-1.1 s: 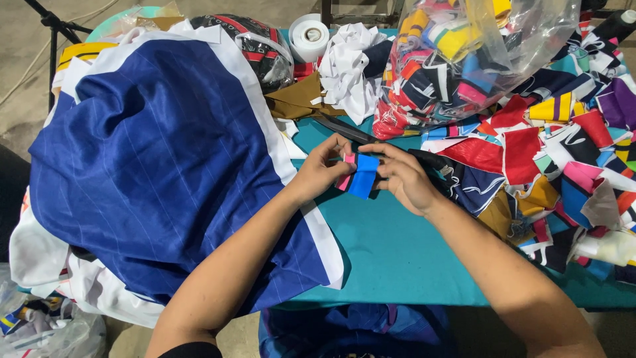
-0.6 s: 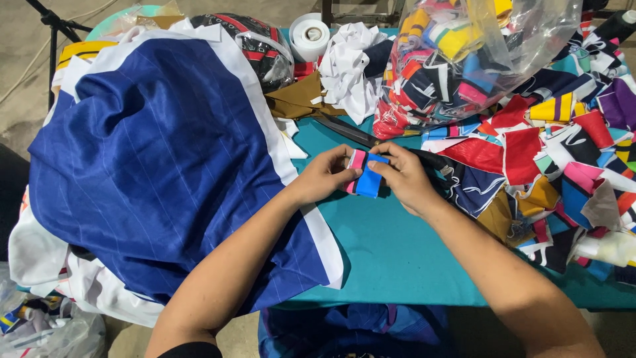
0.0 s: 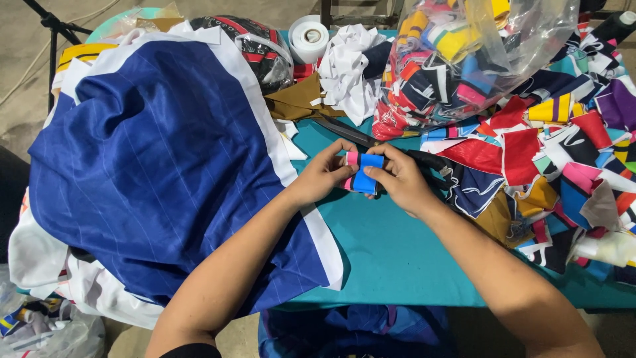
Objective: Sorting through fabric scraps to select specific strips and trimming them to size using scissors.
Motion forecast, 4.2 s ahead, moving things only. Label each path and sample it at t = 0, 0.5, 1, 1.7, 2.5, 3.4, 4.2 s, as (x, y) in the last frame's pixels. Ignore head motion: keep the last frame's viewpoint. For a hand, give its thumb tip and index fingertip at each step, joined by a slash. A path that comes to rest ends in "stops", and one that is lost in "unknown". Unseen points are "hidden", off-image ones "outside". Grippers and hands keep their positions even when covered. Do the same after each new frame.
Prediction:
blue and pink fabric strip: (364, 173) (361, 172) (360, 165) (360, 164) (358, 169) (377, 147) (516, 13)
left hand: (357, 168)/(365, 159) (355, 161)/(357, 157) (356, 169)/(354, 153) (362, 163)/(353, 172) (357, 156)/(350, 169) (376, 140)/(368, 151) (373, 154)/(368, 159)
right hand: (366, 170)/(363, 155) (371, 167)/(362, 156) (364, 169)/(363, 157) (367, 172)/(361, 162) (363, 173)/(356, 161) (379, 155)/(380, 147) (521, 17)/(556, 1)

